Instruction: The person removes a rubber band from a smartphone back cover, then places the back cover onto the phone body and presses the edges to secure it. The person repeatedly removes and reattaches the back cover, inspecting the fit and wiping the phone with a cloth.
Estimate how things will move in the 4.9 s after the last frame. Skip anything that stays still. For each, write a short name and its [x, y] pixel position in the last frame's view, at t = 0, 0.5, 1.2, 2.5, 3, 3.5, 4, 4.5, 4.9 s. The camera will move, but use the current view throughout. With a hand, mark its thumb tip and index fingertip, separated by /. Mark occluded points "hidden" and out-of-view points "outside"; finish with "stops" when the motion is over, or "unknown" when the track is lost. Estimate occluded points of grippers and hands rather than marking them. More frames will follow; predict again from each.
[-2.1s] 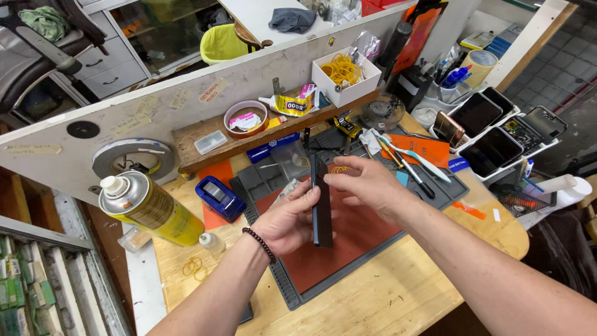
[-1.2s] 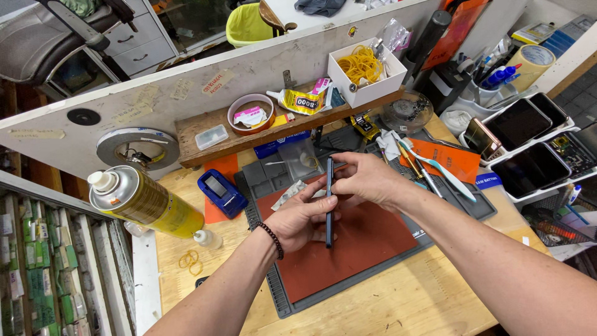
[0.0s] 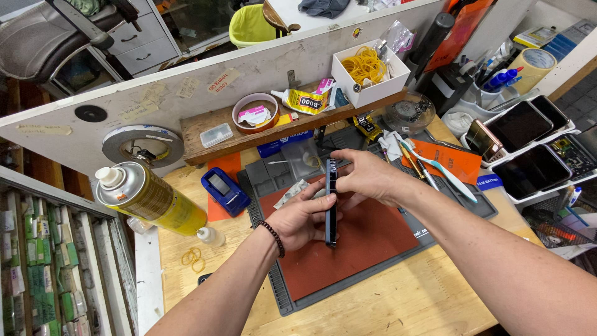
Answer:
black smartphone body: [328, 203] [316, 202] [311, 190] [326, 212] stops
dark phone back cover: [334, 203] [352, 203] [360, 200] [400, 207] stops
left hand: [333, 196]/[334, 178] [301, 186]/[322, 187] [289, 181]/[320, 179] [284, 170]/[339, 204] [282, 173]/[339, 201] [285, 171]/[339, 200] [288, 174]/[340, 205] [288, 172]/[340, 203] [288, 172]/[341, 200]
right hand: [334, 187]/[334, 156] [370, 189]/[367, 167] [387, 196]/[389, 176] [344, 211]/[324, 196] [339, 232]/[315, 215] [347, 203]/[328, 192] [341, 206]/[326, 193] [352, 212]/[333, 203] [352, 221]/[331, 207]

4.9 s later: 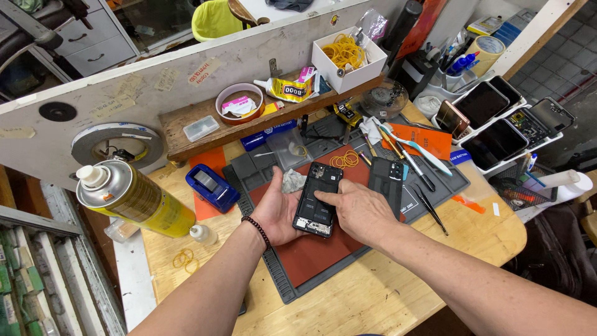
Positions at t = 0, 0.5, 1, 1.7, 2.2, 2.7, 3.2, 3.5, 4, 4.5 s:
small crumpled white cloth: [293, 181] [293, 181] [299, 182] [373, 173] [375, 188] [336, 174] [327, 176] [328, 179] [333, 194] [339, 208]
left hand: [273, 164]/[328, 188] [284, 162]/[330, 190] [288, 190]/[287, 178] [300, 186]/[291, 182] [326, 204]/[303, 190] [314, 193]/[310, 189] stops
right hand: [341, 206]/[319, 195] [382, 180]/[378, 169] [372, 180]/[370, 168] [377, 166]/[375, 159] [379, 181]/[374, 180] [333, 170]/[335, 167] [328, 170]/[332, 170] [330, 174]/[332, 174] [335, 189]/[339, 187] [343, 202]/[344, 202]

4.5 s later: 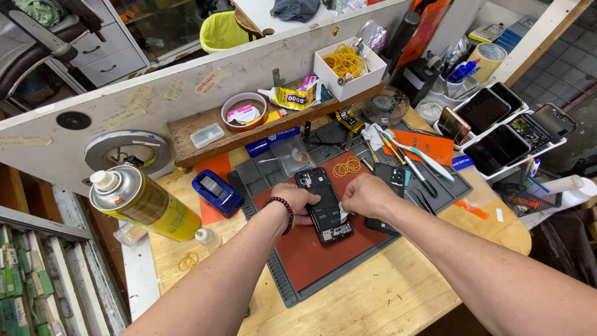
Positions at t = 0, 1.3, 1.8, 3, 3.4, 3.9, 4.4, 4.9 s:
black smartphone body: [324, 205] [322, 205] [322, 204] [313, 211] stops
small crumpled white cloth: [342, 213] [366, 225] [359, 242] [348, 182] [343, 185] [345, 194] [351, 208] [353, 216]
left hand: [318, 197]/[313, 194] [317, 196]/[312, 192] [315, 196]/[311, 192] [347, 180]/[342, 179] [320, 201]/[307, 190] stops
right hand: [346, 208]/[348, 207] [365, 221]/[367, 221] [360, 232]/[361, 232] [355, 172]/[347, 171] [339, 182]/[342, 179] [342, 189]/[349, 189] [347, 202]/[353, 201] [350, 210]/[358, 211]

